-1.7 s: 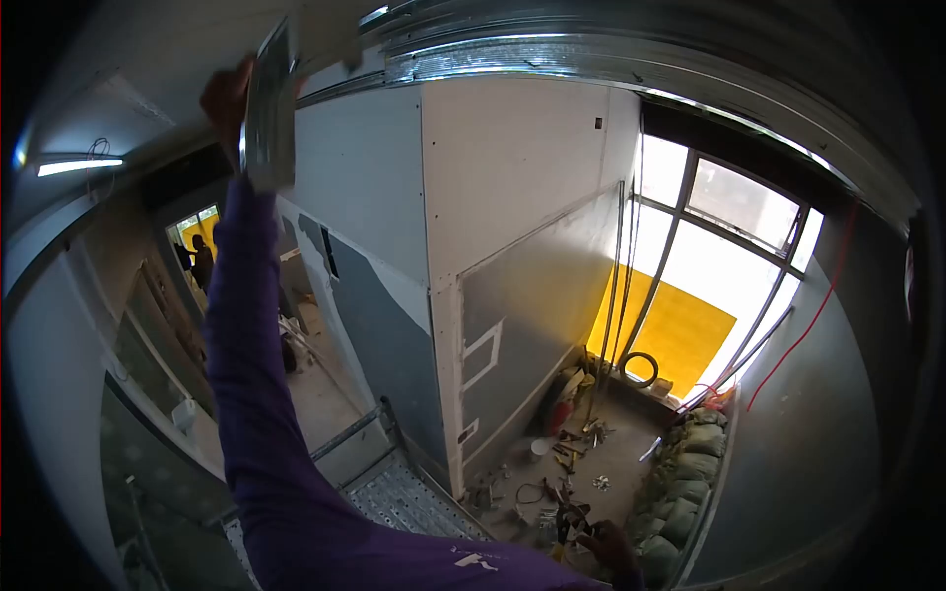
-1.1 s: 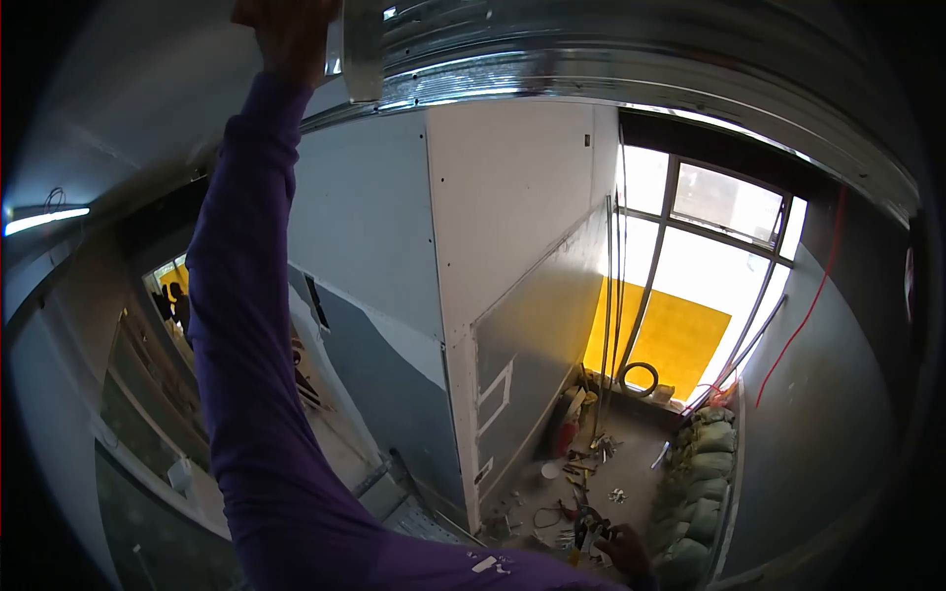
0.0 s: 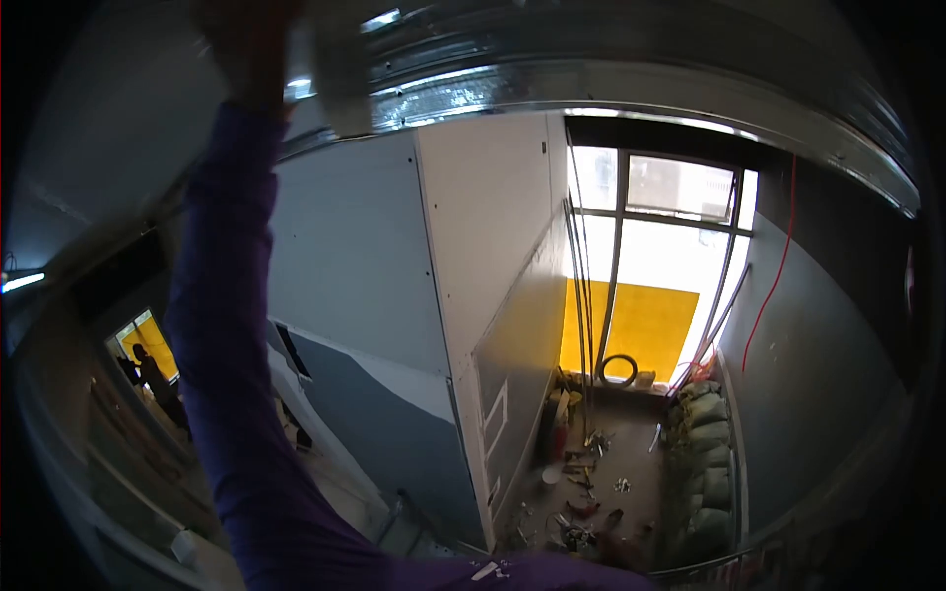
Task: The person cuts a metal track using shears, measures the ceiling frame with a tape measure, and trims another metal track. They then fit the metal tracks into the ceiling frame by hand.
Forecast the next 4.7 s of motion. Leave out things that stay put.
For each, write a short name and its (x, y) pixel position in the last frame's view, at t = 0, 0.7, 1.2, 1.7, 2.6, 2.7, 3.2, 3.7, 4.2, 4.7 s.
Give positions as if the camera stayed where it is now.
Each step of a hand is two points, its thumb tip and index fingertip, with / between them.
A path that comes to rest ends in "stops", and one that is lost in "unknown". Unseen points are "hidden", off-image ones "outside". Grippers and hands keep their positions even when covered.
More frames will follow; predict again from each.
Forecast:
metal track piece with two short legs: (340, 71) (412, 524) (530, 563) (526, 565) (525, 571) (523, 573) (507, 570) (533, 533) (568, 563) (591, 588)
yellow-handled metal shears: hidden (648, 514) (599, 523) (595, 515) (582, 521) (582, 522) (577, 510) (647, 523) outside outside
left hand: outside (420, 536)/(397, 522) (544, 556)/(534, 549) (544, 547)/(538, 550) (545, 554)/(538, 557) (544, 556)/(537, 559) (524, 557)/(521, 559) (540, 534)/(541, 535) (561, 569)/(552, 567) (588, 590)/(574, 582)
right hand: (582, 545)/(588, 527) (651, 532)/(644, 522) (625, 534)/(606, 507) (619, 524)/(596, 499) (607, 530)/(581, 509) (606, 531)/(581, 512) (594, 524)/(579, 501) (638, 545)/(650, 528) outside outside

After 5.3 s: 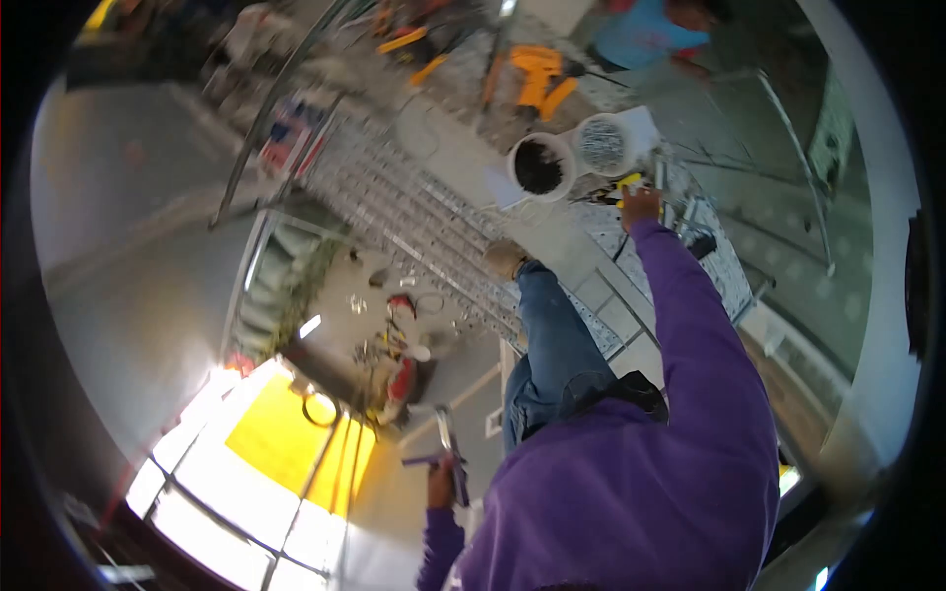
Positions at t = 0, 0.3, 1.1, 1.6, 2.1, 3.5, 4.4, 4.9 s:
metal track piece with two short legs: (449, 455) (425, 456) (504, 447) (523, 397) (505, 389) (433, 443) (423, 468) (458, 436)
yellow-handled metal shears: (618, 192) (633, 219) stops
left hand: (447, 454)/(457, 459) (424, 459)/(438, 453) (515, 475)/(497, 476) (540, 437)/(502, 448) (524, 414)/(502, 415) (460, 456)/(457, 458) (463, 504)/(453, 502) (488, 486)/(469, 486)
right hand: (627, 201)/(629, 189) (576, 249)/(577, 230) (515, 484)/(523, 473) (542, 439)/(544, 409) (533, 418)/(531, 381) (402, 472)/(404, 464) (456, 482)/(458, 469) (469, 485)/(467, 471)

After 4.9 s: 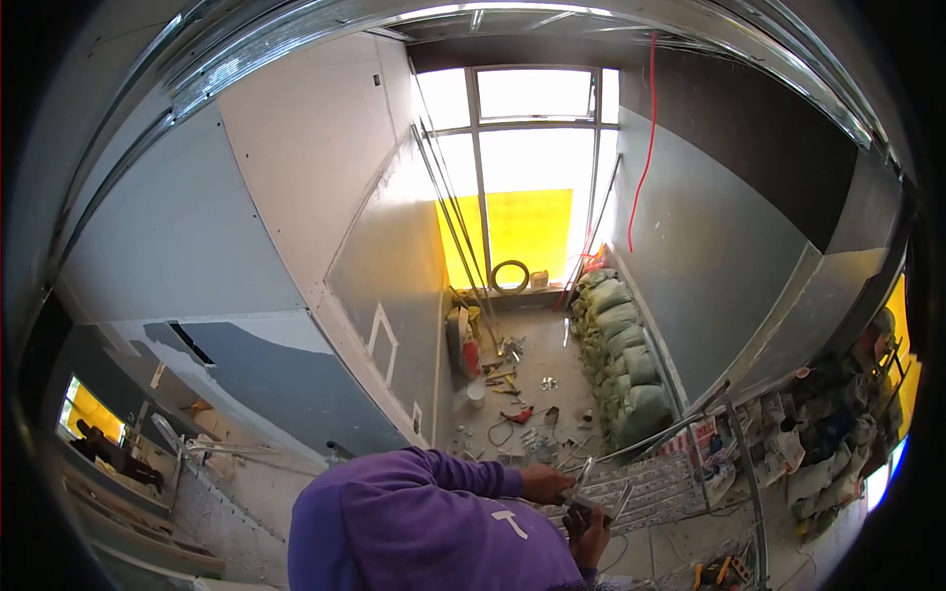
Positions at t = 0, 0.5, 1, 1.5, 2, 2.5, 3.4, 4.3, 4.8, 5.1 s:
metal track piece with two short legs: (588, 499) (591, 533) outside outside outside outside outside hidden hidden hidden
tape measure with yellow blade: hidden hidden hidden hidden hidden hidden hidden (325, 372) (129, 360) (81, 361)
left hand: (561, 501)/(567, 486) (563, 509)/(579, 485) (509, 498)/(518, 488) (544, 528)/(550, 522) (540, 530)/(544, 524) (531, 520)/(537, 515) (528, 524)/(533, 516) (332, 387)/(334, 337) (137, 398)/(140, 381) (66, 403)/(63, 397)
right hand: (600, 508)/(595, 506) (600, 552)/(597, 553) outside outside outside outside outside (334, 376)/(339, 356) (272, 207)/(277, 198) (252, 116)/(235, 118)

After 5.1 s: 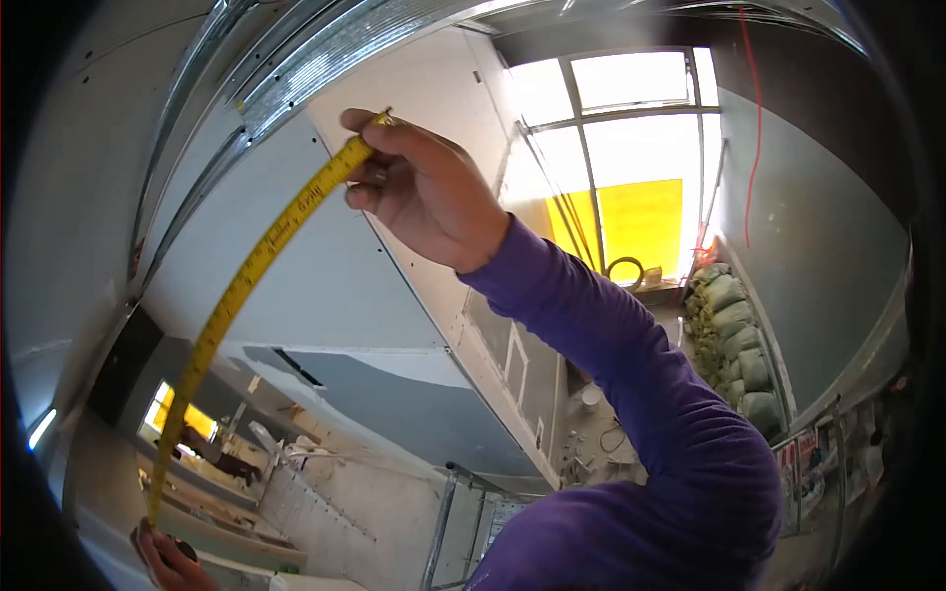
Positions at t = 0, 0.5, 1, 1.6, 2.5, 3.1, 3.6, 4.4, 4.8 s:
tape measure with yellow blade: (174, 550) hidden hidden hidden hidden (423, 461) (569, 511) outside outside
right hand: (384, 126)/(351, 131) (358, 35)/(324, 64) (432, 13)/(415, 16) (433, 18)/(414, 20) (430, 17)/(406, 23) (518, 308)/(512, 311) (594, 537)/(610, 530) outside outside

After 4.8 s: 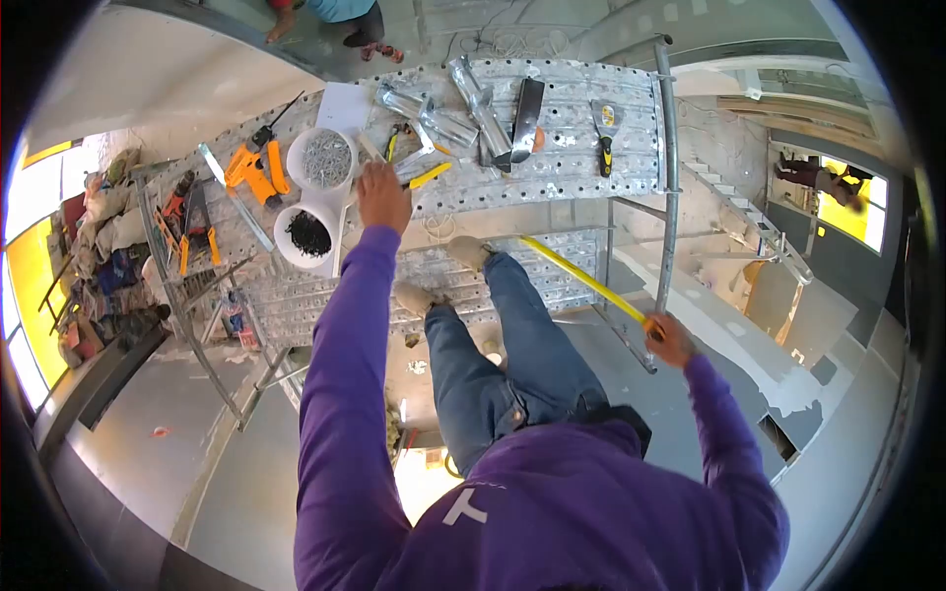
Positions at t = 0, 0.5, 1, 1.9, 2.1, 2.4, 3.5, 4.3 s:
metal track piece with two short legs: (396, 157) (353, 166) (277, 498) (286, 552) (296, 513) (362, 492) (440, 483) outside
yellow-handled metal shears: (418, 174) (418, 174) (418, 174) (418, 174) (418, 174) (418, 174) hidden (515, 522)
tape measure with yellow blade: (656, 329) (596, 380) (507, 455) (489, 483) (495, 474) (523, 352) (397, 186) hidden
left hand: (406, 187)/(391, 167) (387, 182)/(374, 176) (200, 437)/(202, 376) (207, 517)/(198, 476) (213, 484)/(206, 445) (290, 432)/(290, 416) (460, 469)/(456, 466) outside/(433, 590)
right hand: (648, 342)/(650, 316) (583, 394)/(591, 364) (496, 475)/(490, 435) (476, 505)/(463, 462) (484, 497)/(472, 438) (518, 367)/(528, 295) (403, 177)/(370, 170) (534, 538)/(502, 546)

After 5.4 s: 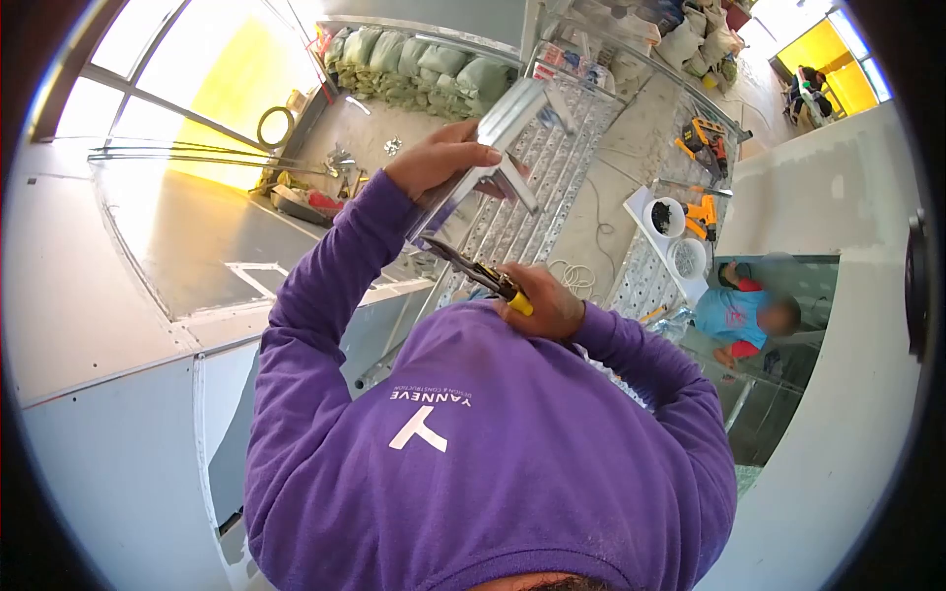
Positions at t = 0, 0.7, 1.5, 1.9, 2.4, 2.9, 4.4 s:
metal track piece with two short legs: (480, 157) (514, 133) (500, 126) (517, 136) (503, 163) (497, 167) (368, 144)
yellow-handled metal shears: (492, 281) (531, 262) (517, 258) (522, 270) (528, 281) (538, 287) (581, 283)
left hand: (500, 152)/(519, 131) (535, 150)/(524, 98) (523, 150)/(503, 89) (526, 163)/(520, 110) (526, 160)/(499, 122) (507, 179)/(523, 127) (389, 141)/(377, 132)
right hand: (505, 314)/(495, 274) (539, 299)/(532, 250) (522, 296)/(519, 260) (526, 304)/(521, 271) (540, 311)/(528, 268) (557, 315)/(542, 273) (569, 303)/(581, 286)

